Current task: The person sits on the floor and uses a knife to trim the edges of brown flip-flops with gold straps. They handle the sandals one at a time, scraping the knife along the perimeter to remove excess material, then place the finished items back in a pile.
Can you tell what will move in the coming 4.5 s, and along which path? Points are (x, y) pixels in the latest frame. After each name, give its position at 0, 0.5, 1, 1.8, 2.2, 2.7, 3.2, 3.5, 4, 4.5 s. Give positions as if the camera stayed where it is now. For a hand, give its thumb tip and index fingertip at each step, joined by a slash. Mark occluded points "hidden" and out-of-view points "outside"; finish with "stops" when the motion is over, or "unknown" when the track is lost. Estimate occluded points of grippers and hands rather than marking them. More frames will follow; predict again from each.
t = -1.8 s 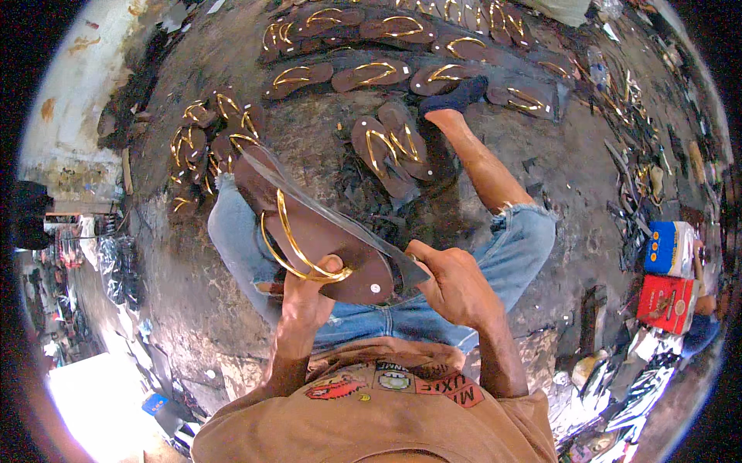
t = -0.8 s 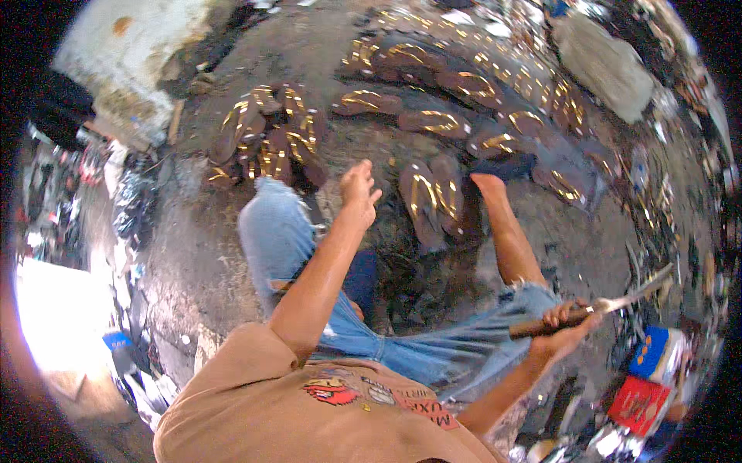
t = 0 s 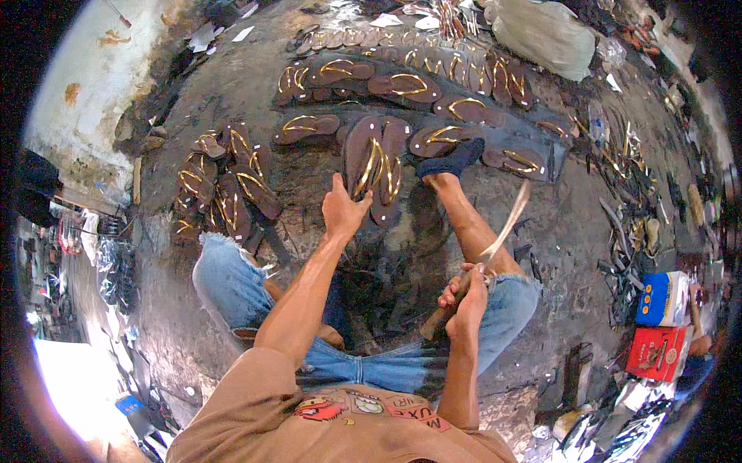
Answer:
long knife with wooden handle: (487, 255) (419, 246) (399, 231) (363, 177) (346, 163) (373, 164) (455, 170) (434, 254) (345, 332) (315, 277)
brown flip-flop with gold straps: (362, 160) (353, 190) (351, 191) (348, 191) (347, 188) (363, 212) (342, 244) (257, 334) (250, 342) (262, 323)
brown flip-flop with gold straps: (391, 168) (387, 185) (391, 186) (387, 182) (384, 176) (402, 213) stops
left hand: (370, 193)/(345, 182) (366, 193)/(361, 209) (367, 201)/(369, 215) (365, 196)/(372, 208) (360, 195)/(366, 207) (351, 218)/(362, 231) (331, 229)/(323, 197) (281, 248)/(292, 236) (264, 280)/(273, 270) (286, 286)/(288, 274)
right hand: (481, 266)/(464, 268) (417, 267)/(420, 274) (398, 242)/(409, 258) (386, 220)/(393, 206) (379, 209)/(384, 200) (364, 194)/(372, 201) (377, 222)/(389, 203) (423, 306)/(417, 295) (372, 374)/(381, 366) (322, 274)/(336, 281)

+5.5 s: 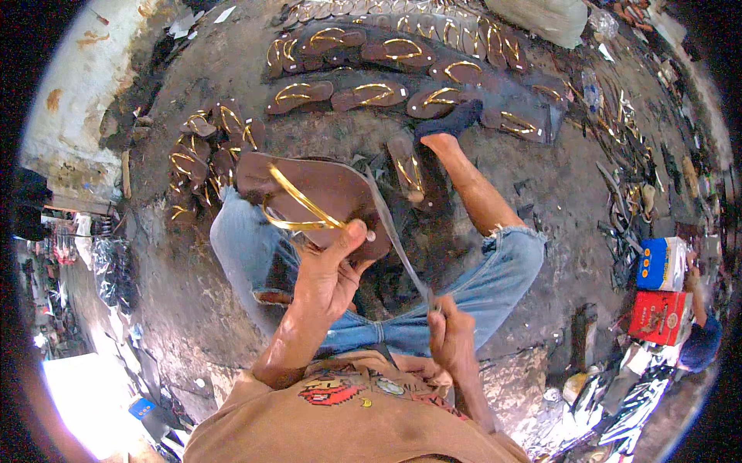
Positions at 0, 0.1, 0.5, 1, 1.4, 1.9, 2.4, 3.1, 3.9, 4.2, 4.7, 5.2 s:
long knife with wooden handle: (406, 260) (393, 251) (337, 203) (331, 244) (349, 139) (357, 288) (315, 227) (357, 167) (380, 216) (359, 224) (356, 261) (570, 236)
brown flip-flop with gold straps: (315, 203) (312, 207) (307, 227) (297, 241) (322, 238) (314, 309) (310, 301) (299, 269) (319, 214) (314, 219) (313, 237) (179, 141)
left hand: (345, 222)/(345, 206) (350, 234)/(347, 213) (348, 274)/(341, 249) (316, 277)/(316, 259) (347, 297)/(336, 276) (277, 231)/(293, 220) (296, 240)/(304, 230) (312, 243)/(323, 224) (341, 233)/(335, 209) (338, 246)/(333, 218) (337, 269)/(336, 244) (227, 126)/(253, 122)
right hand: (422, 313)/(431, 310) (420, 296)/(431, 293) (378, 257)/(385, 254) (373, 288)/(377, 285) (336, 188)/(333, 194) (405, 347)/(408, 343) (366, 263)/(375, 257) (385, 212)/(377, 174) (419, 281)/(433, 274) (411, 277)/(428, 274) (415, 303)/(416, 301) (568, 250)/(541, 249)

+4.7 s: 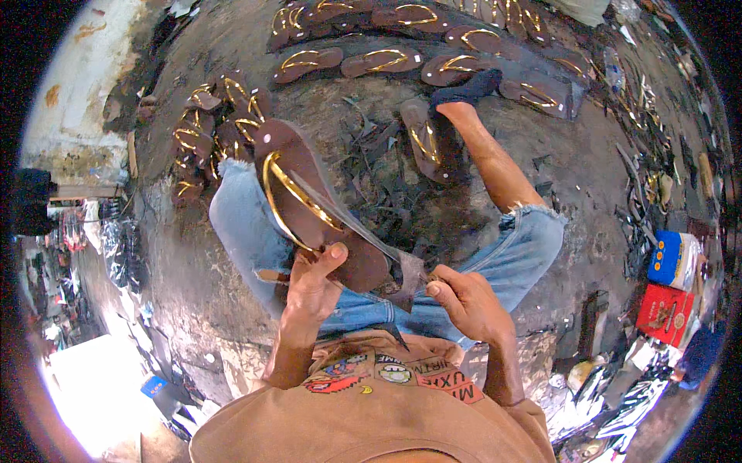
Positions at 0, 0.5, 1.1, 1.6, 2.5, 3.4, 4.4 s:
long knife with wooden handle: (365, 235) (593, 224) (593, 227) (509, 160) (310, 204) (425, 122) (356, 222)
brown flip-flop with gold straps: (319, 208) (179, 113) (190, 118) (199, 121) stops
brown flip-flop with gold straps: (425, 141) (424, 140) (422, 139) (387, 260) (312, 285) (310, 119) (324, 222)
left hand: (342, 245)/(343, 216) (226, 94)/(256, 88) (437, 142)/(428, 140) (390, 203)/(383, 179) (298, 233)/(300, 226) (319, 148)/(334, 134) (324, 251)/(329, 238)
right hand: (426, 283)/(427, 281) (590, 239)/(562, 234) (539, 226)/(543, 225) (430, 228)/(446, 205) (371, 247)/(380, 242) (432, 199)/(414, 163) (388, 299)/(387, 277)

